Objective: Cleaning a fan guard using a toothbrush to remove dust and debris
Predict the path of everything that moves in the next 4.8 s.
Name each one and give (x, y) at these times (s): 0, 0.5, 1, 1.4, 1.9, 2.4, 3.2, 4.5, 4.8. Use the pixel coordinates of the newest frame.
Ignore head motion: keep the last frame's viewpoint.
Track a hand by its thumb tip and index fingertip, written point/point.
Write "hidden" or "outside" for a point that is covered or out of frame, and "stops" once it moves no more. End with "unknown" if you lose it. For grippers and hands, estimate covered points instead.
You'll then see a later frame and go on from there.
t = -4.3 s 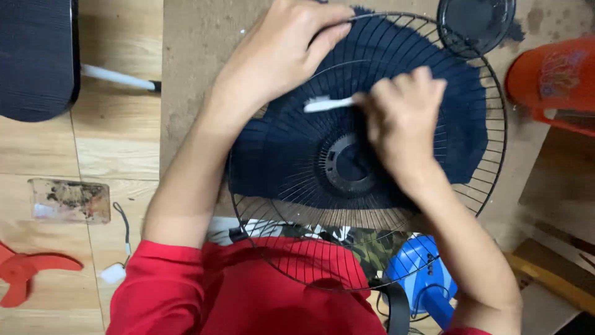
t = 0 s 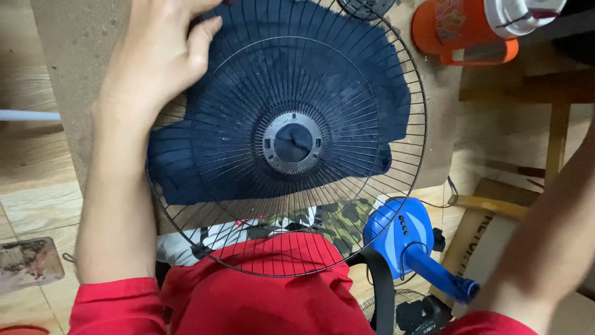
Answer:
black wire fan guard: (290, 138) (289, 146) (301, 158) (312, 156) (306, 161) stops
white toothbrush: hidden hidden hidden (316, 99) (286, 148) (293, 149) (315, 101) (268, 137) (272, 126)
left hand: (212, 24)/(217, 16) (179, 66)/(185, 35) (168, 159)/(163, 126) (193, 189)/(159, 151) (253, 42)/(241, 52) (256, 41)/(247, 47) (256, 43)/(245, 49) (264, 31)/(244, 49) (263, 34)/(245, 49)

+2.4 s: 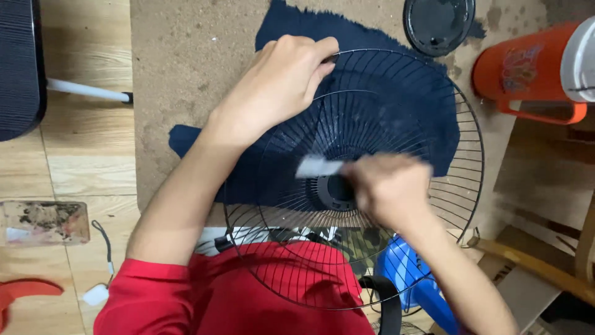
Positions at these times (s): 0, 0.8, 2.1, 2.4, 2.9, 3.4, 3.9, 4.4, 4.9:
white toothbrush: (337, 167) (367, 124) (315, 151) (322, 142) (310, 171) (375, 123) (353, 143) (309, 214) (343, 152)
left hand: (329, 62)/(320, 65) (329, 64)/(318, 68) (344, 56)/(319, 69) (342, 59)/(320, 68) stops
right hand: (353, 159)/(371, 173) (374, 151)/(367, 149) (338, 141)/(351, 163) (340, 135)/(356, 154) (333, 161)/(348, 177) (383, 140)/(378, 144) (369, 141)/(384, 162) (337, 191)/(329, 189) (358, 161)/(359, 170)

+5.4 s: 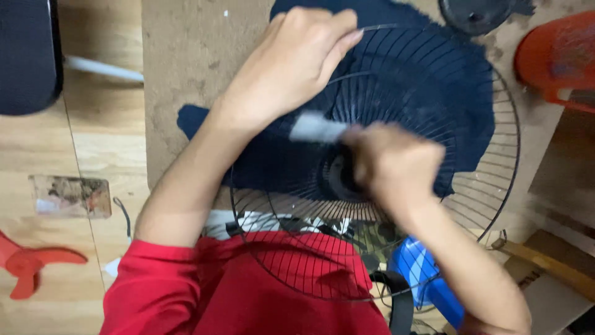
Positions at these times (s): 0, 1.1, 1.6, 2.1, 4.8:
white toothbrush: (336, 132) (315, 189) (321, 226) (325, 228) (442, 121)
left hand: (360, 32)/(334, 44) (354, 32)/(345, 34) unknown
right hand: (349, 137)/(371, 154) (326, 173)/(348, 183) (350, 207)/(363, 219) (354, 213)/(366, 224) (451, 131)/(462, 164)

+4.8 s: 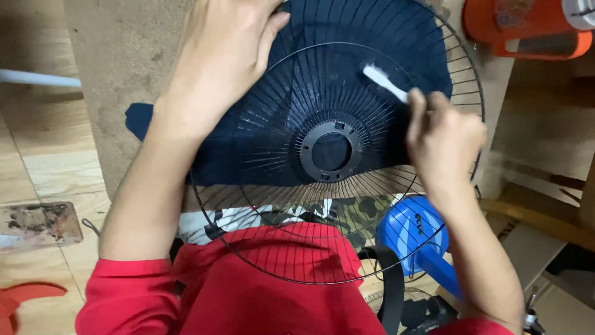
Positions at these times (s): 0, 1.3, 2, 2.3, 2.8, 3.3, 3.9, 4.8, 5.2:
black wire fan guard: hidden (334, 147) (335, 148) (336, 150) (334, 151) (333, 150) (334, 155) (336, 160) (337, 161)
white toothbrush: (398, 92) (359, 115) (398, 87) (372, 97) (351, 78) (376, 67) (382, 90) (420, 94) (388, 140)
right hand: (408, 101)/(423, 131) (382, 102)/(401, 129) (404, 97)/(422, 121) (386, 95)/(404, 118) (360, 81)/(383, 106) (378, 75)/(399, 104) (396, 83)/(422, 105) (426, 103)/(456, 133) (406, 135)/(432, 159)

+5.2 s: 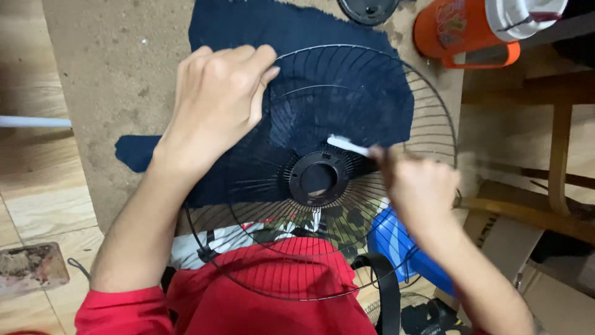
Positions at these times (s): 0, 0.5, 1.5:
white toothbrush: (365, 152) (372, 153) (394, 145)
right hand: (381, 146)/(407, 166) (382, 150)/(406, 174) (395, 153)/(415, 174)

